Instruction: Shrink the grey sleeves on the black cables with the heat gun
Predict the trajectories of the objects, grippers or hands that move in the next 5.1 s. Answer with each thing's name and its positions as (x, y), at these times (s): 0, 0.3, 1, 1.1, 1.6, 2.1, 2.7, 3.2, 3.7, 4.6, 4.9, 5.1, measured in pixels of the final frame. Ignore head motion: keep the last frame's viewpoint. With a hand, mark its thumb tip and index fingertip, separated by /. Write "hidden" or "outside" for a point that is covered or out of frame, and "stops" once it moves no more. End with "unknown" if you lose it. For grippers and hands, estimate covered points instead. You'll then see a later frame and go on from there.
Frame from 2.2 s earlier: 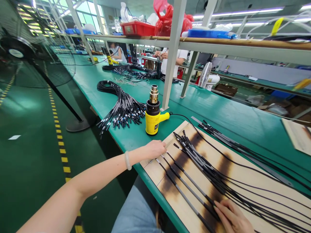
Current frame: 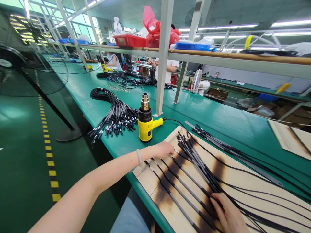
black cable with grey sleeve: (193, 180) (191, 178) (189, 178) (190, 178) (185, 176) (185, 176) (192, 183) stops
black cable with grey sleeve: hidden hidden hidden hidden hidden hidden hidden hidden (201, 162) (197, 175) stops
right hand: (214, 200)/(211, 198) (215, 202)/(212, 199) (208, 196)/(206, 193) (208, 196)/(205, 193) (202, 191)/(199, 190) (201, 192)/(199, 190) (215, 205)/(211, 201) (217, 191)/(211, 189) (220, 179)/(218, 178) (217, 193)/(215, 190) (216, 194)/(214, 190) (220, 197)/(217, 192)

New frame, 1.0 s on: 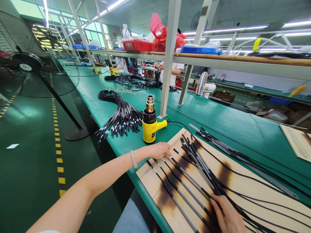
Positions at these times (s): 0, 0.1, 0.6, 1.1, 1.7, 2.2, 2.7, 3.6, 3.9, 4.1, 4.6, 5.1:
black cable with grey sleeve: (193, 182) (194, 182) (189, 180) (189, 179) (196, 188) stops
black cable with grey sleeve: hidden hidden hidden hidden hidden hidden (206, 167) (202, 179) (200, 179) (200, 180) (199, 179) (195, 175)
right hand: (213, 202)/(210, 199) (213, 202)/(210, 199) (206, 197)/(204, 196) (205, 198)/(204, 195) (220, 213)/(217, 208) (222, 198)/(217, 196) (226, 186)/(224, 184) (222, 200)/(220, 197) (222, 201)/(220, 197) (226, 205)/(222, 199) (225, 204)/(223, 200) (218, 197)/(216, 196)

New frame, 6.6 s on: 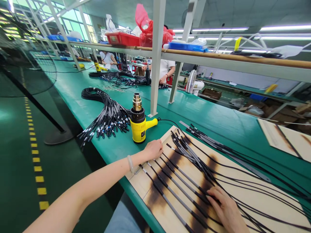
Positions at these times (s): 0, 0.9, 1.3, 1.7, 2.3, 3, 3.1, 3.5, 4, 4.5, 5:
black cable with grey sleeve: hidden (192, 160) (193, 159) (189, 166) (188, 167) (186, 166) (186, 167) (185, 165) (186, 166) (187, 168) (189, 169)
left hand: (161, 149)/(160, 152) (169, 148)/(171, 148) (172, 145)/(176, 143) (175, 143)/(184, 141) unknown
right hand: (208, 194)/(206, 194) (208, 181)/(205, 183) (208, 172)/(206, 169) (209, 190)/(207, 188) (205, 181)/(204, 180) (202, 180)/(200, 178) (202, 180)/(200, 178) (201, 179)/(199, 177) (201, 178)/(199, 177) (205, 182)/(202, 182) (211, 183)/(207, 181)

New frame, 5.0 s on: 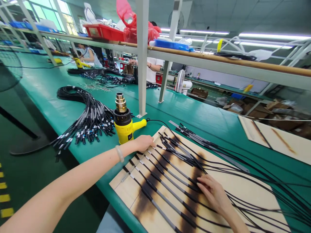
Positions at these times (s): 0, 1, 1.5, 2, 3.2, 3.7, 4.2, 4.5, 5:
black cable with grey sleeve: hidden (186, 148) (185, 156) (182, 162) (180, 164) stops
bunch of black cables with grey sleeves: (184, 153) (184, 153) (184, 153) (184, 153) (184, 153) (184, 153) (185, 150) (187, 146) (187, 149)
left hand: (149, 145)/(155, 148) (170, 140)/(172, 140) (169, 141)/(171, 143) unknown
right hand: (200, 182)/(197, 180) (202, 163)/(199, 163) (201, 174)/(199, 172) (200, 175)/(197, 173) (198, 174)/(194, 174) (202, 172)/(200, 171) (199, 157)/(197, 159) (202, 152)/(200, 154) (206, 166)/(204, 165)

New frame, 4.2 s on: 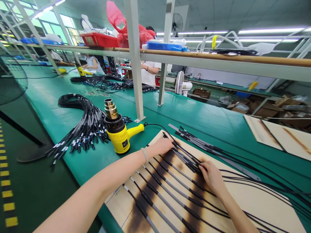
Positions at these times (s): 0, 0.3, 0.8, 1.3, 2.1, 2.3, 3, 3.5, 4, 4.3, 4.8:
black cable with grey sleeve: hidden hidden (186, 159) (183, 164) (179, 162) (178, 162) (179, 163) (183, 165) (185, 159) stops
bunch of black cables with grey sleeves: (186, 157) (187, 152) (186, 156) (186, 156) (186, 156) (186, 156) (186, 156) (186, 156) (188, 154) (190, 151) (190, 151)
left hand: (172, 147)/(170, 150) (173, 145)/(173, 147) (168, 145)/(169, 148) (161, 144)/(164, 147) (154, 144)/(158, 147) (154, 143)/(158, 146) (152, 145)/(158, 147) (154, 144)/(158, 146) (168, 144)/(168, 147) (170, 139)/(172, 141) (174, 146)/(177, 145)
right hand: (200, 164)/(199, 166) (203, 158)/(201, 161) (207, 176)/(206, 174) (200, 173)/(199, 172) (196, 172)/(193, 173) (195, 171)/(192, 172) (197, 174)/(195, 176) (204, 175)/(202, 175) (207, 167)/(207, 166) (211, 165)/(211, 163) (201, 163)/(199, 160)

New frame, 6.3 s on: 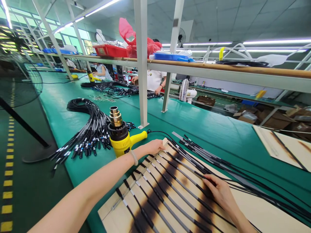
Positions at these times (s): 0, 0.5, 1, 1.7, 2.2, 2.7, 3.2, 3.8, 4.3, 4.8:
black cable with grey sleeve: (188, 168) (188, 168) (188, 168) (188, 168) (192, 176) (192, 174) stops
black cable with grey sleeve: hidden hidden hidden hidden hidden (197, 165) (193, 161) (192, 156) (190, 164) (187, 165)
bunch of black cables with grey sleeves: (194, 160) (194, 160) (194, 160) (194, 160) (194, 160) (194, 160) (195, 158) (198, 151) stops
left hand: (161, 149)/(165, 151) (160, 149)/(164, 151) (158, 149)/(163, 152) (157, 150)/(165, 153) (162, 150)/(163, 143) (166, 148)/(168, 146) (176, 146)/(175, 148) (172, 144)/(173, 147) (166, 146)/(170, 149) (161, 144)/(166, 147)
right hand: (204, 179)/(202, 177) (203, 179)/(201, 178) (202, 179)/(200, 179) (213, 189)/(210, 187) (200, 187)/(201, 189) (210, 182)/(210, 180) (213, 173)/(209, 172) (207, 168)/(206, 168) (205, 173)/(206, 176) (202, 175)/(203, 177)

